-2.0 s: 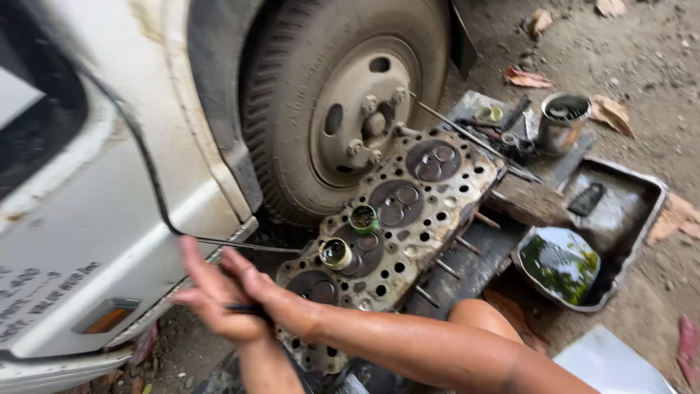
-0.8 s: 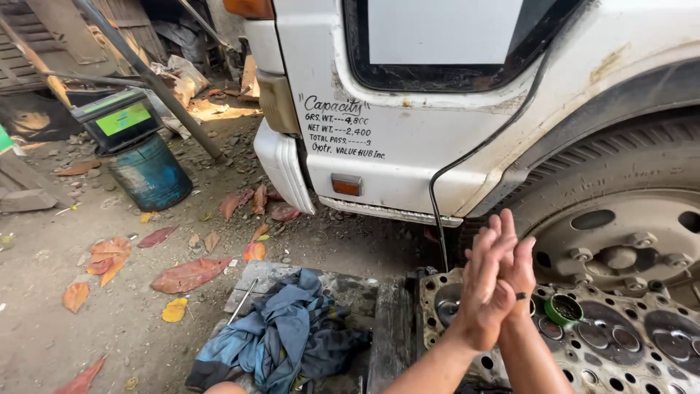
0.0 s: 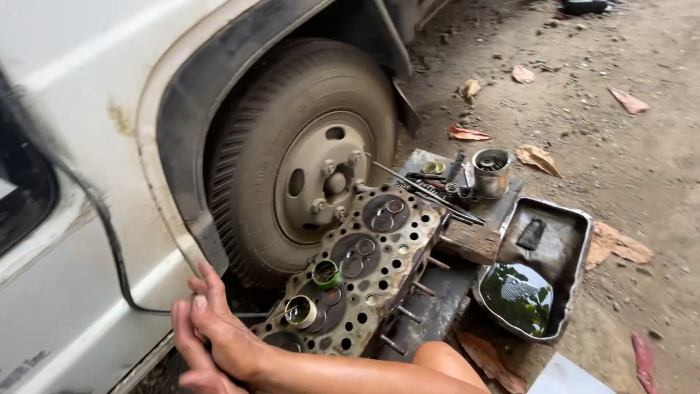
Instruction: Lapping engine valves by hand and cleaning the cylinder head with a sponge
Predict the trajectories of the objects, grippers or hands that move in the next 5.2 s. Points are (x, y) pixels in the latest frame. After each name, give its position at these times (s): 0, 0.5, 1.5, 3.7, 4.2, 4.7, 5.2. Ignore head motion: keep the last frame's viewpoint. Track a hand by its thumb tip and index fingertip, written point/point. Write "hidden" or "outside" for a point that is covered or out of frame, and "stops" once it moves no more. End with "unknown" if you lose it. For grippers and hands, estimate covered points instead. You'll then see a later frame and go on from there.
left hand: (171, 350)/(190, 274) (156, 349)/(140, 299) (187, 320)/(171, 299) unknown
right hand: (200, 296)/(203, 263) (190, 310)/(195, 273) (216, 311)/(201, 293) (231, 283)/(204, 286) (207, 357)/(180, 323) (211, 323)/(191, 307) (203, 318)/(188, 295)

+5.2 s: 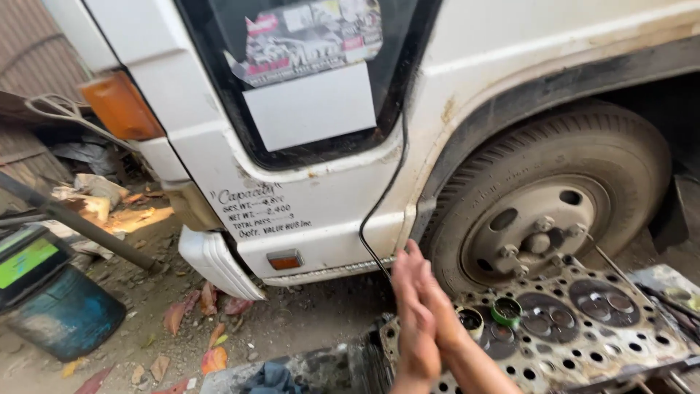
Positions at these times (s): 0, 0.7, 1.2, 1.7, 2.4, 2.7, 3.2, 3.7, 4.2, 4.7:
black valve lapping stick with attached valve: hidden hidden (417, 328) (413, 314) (415, 310) (419, 326) (408, 313) (429, 328) (409, 307) (435, 332)
left hand: (421, 315)/(404, 274) (390, 290)/(358, 268) (428, 300)/(400, 264) (395, 271)/(397, 237) (407, 270)/(403, 237) (394, 294)/(390, 261) (401, 267)/(399, 237) (418, 290)/(412, 254) (409, 262)/(404, 231) (405, 288)/(395, 253)
right hand: (424, 264)/(406, 244) (431, 274)/(406, 255) (413, 278)/(404, 251) (408, 269)/(390, 248) (413, 266)/(399, 246) (415, 263)/(402, 245) (410, 270)/(394, 254) (414, 266)/(396, 252) (414, 272)/(398, 255) (418, 271)/(404, 253)

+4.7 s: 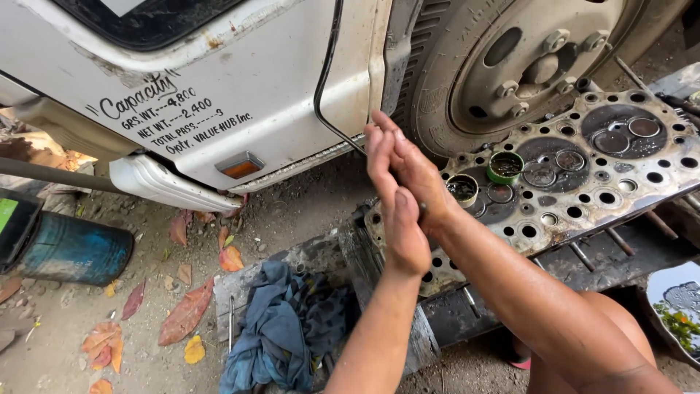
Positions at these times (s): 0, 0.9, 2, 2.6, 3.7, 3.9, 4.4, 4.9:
black valve lapping stick with attached valve: (421, 210) (391, 187) (394, 189) (391, 188) (391, 192) (403, 198) (392, 195) (422, 207)
left hand: (375, 170)/(358, 125) (369, 137)/(360, 88) (355, 139)/(340, 101) (362, 142)/(347, 101) (399, 167)/(385, 115) (382, 160)/(369, 116) (386, 165)/(373, 116) (397, 165)/(384, 119)

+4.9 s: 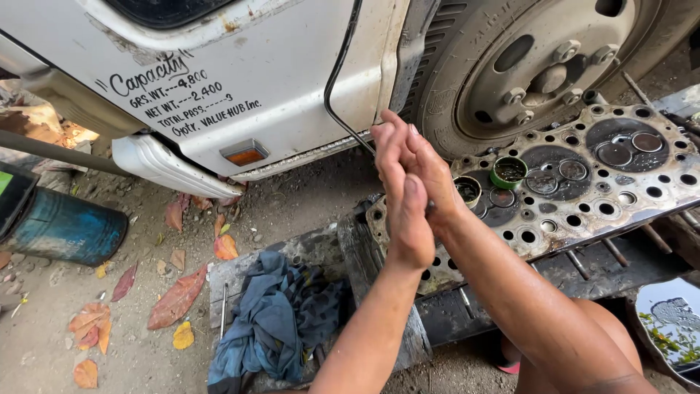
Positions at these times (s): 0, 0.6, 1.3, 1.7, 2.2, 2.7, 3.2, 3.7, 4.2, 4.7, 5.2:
black valve lapping stick with attached valve: (430, 206) (411, 193) (420, 195) (426, 198) (409, 188) (406, 189) (404, 190) (402, 190) (423, 192) (410, 185) (407, 189)
left hand: (410, 161)/(398, 114) (381, 129)/(366, 89) unknown
right hand: (409, 135)/(386, 114) (404, 136)/(386, 118) (406, 136)/(388, 112) (396, 140)/(383, 113) (405, 132)/(387, 114) (402, 139)/(388, 114) (397, 123)/(378, 93) (405, 131)/(386, 110) (410, 125)/(388, 104) (406, 133)/(386, 113) (425, 116)/(403, 91)

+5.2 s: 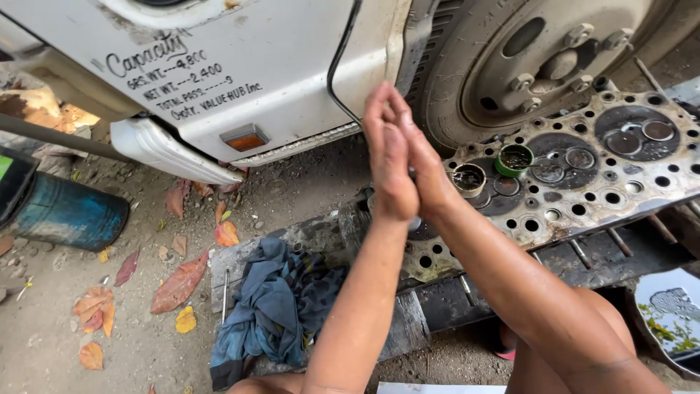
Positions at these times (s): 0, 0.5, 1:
black valve lapping stick with attached valve: (412, 178) (415, 178) (429, 193)
left hand: (392, 118)/(385, 75) (394, 119)/(380, 77) (406, 137)/(394, 91)
right hand: (433, 104)/(410, 79) (416, 118)/(395, 95) (418, 118)/(397, 92)

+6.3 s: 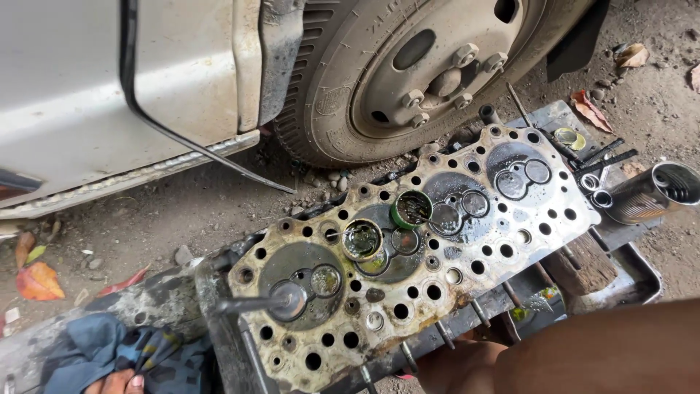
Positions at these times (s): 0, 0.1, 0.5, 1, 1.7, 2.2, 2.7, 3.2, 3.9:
black valve lapping stick with attached valve: (254, 304) (254, 304) (254, 304) (253, 284) (253, 255) (261, 256) (262, 288) stops
right hand: (694, 101)/(644, 64) (661, 59)/(617, 6) (167, 191)/(130, 160) (154, 225)/(180, 141) (229, 194)/(201, 127) (220, 203)/(193, 136) (324, 165)/(283, 73) (469, 146)/(458, 55) (473, 136)/(489, 73)

